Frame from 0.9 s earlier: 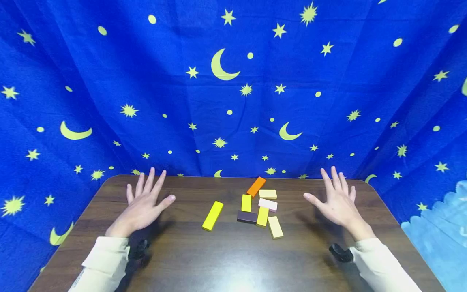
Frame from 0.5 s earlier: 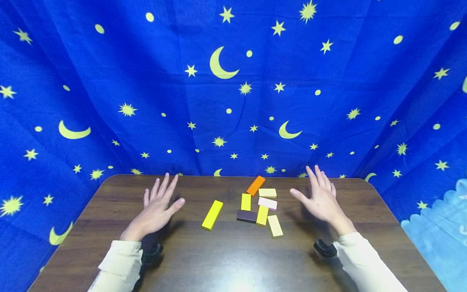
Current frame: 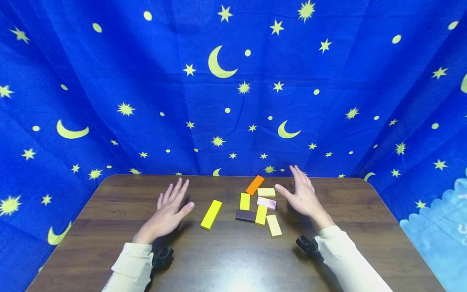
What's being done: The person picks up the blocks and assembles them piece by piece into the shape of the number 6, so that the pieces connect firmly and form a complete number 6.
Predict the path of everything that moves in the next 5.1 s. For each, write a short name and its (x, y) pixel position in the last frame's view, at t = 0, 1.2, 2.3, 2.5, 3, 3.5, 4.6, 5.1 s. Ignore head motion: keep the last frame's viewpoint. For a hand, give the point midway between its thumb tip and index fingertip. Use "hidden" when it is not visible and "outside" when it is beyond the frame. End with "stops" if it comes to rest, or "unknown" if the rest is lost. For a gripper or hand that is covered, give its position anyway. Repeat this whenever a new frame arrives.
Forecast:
orange block: (255, 185) (255, 185) (254, 185) (254, 185) (254, 185) (256, 182) (245, 182) (238, 183)
left hand: (188, 192) (204, 206) (208, 211) unknown
right hand: (282, 177) (257, 180) (255, 186) (254, 186) (254, 186) (255, 183) (244, 183) (237, 183)

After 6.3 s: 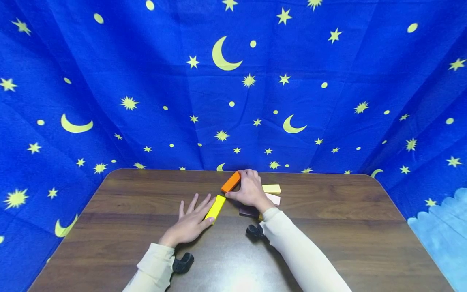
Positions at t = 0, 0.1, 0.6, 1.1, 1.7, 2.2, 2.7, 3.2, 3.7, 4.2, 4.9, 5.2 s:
right hand: (230, 183) (230, 183) (230, 185) (230, 186) (231, 183) (231, 183) (230, 184) (230, 184) (232, 181) (244, 176) (266, 181) (275, 183)

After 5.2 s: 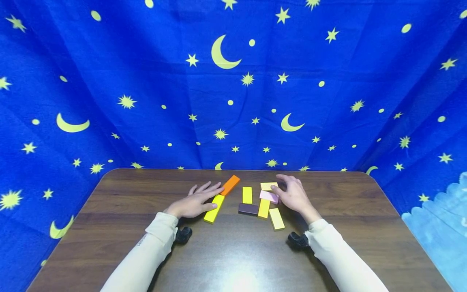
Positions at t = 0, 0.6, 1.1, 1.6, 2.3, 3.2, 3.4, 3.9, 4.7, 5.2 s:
pale yellow block: (269, 187) (269, 187) (268, 186) (268, 185) (263, 184) (240, 202) (235, 208) (220, 224) (207, 238) (205, 238)
right hand: (273, 181) (269, 184) (266, 191) (266, 191) (262, 183) (238, 202) (232, 208) (217, 223) (203, 237) (202, 239)

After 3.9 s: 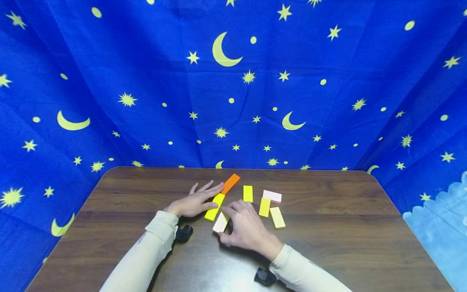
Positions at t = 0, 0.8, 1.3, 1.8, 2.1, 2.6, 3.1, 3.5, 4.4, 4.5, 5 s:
pale yellow block: (221, 222) (207, 236) (206, 236) (206, 235) stops
right hand: (218, 222) (204, 236) (203, 237) (204, 235) (206, 236) (206, 236) (206, 235) (211, 230) (251, 196) (254, 194) (264, 189)

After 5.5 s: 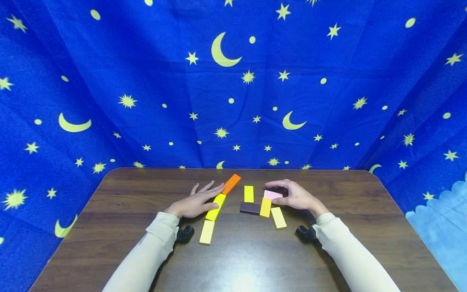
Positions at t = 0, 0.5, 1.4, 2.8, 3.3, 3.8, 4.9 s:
pink block: (273, 195) (273, 195) (274, 193) (272, 193) (263, 199) (254, 211) (229, 240)
right hand: (267, 194) (266, 198) (271, 195) (269, 194) (262, 200) (252, 212) (226, 243)

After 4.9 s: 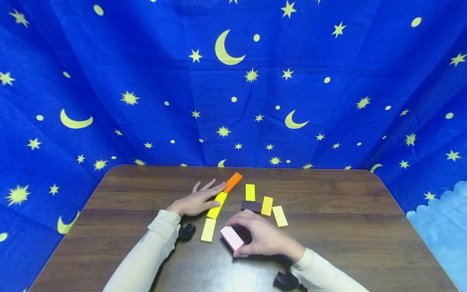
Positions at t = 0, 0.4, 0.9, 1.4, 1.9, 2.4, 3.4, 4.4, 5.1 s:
pink block: (232, 238) (224, 248) (218, 256) (215, 259) (211, 262) (211, 258) stops
right hand: (228, 241) (219, 251) (213, 259) (209, 262) (205, 266) (206, 262) (209, 260) (211, 258) (234, 232)

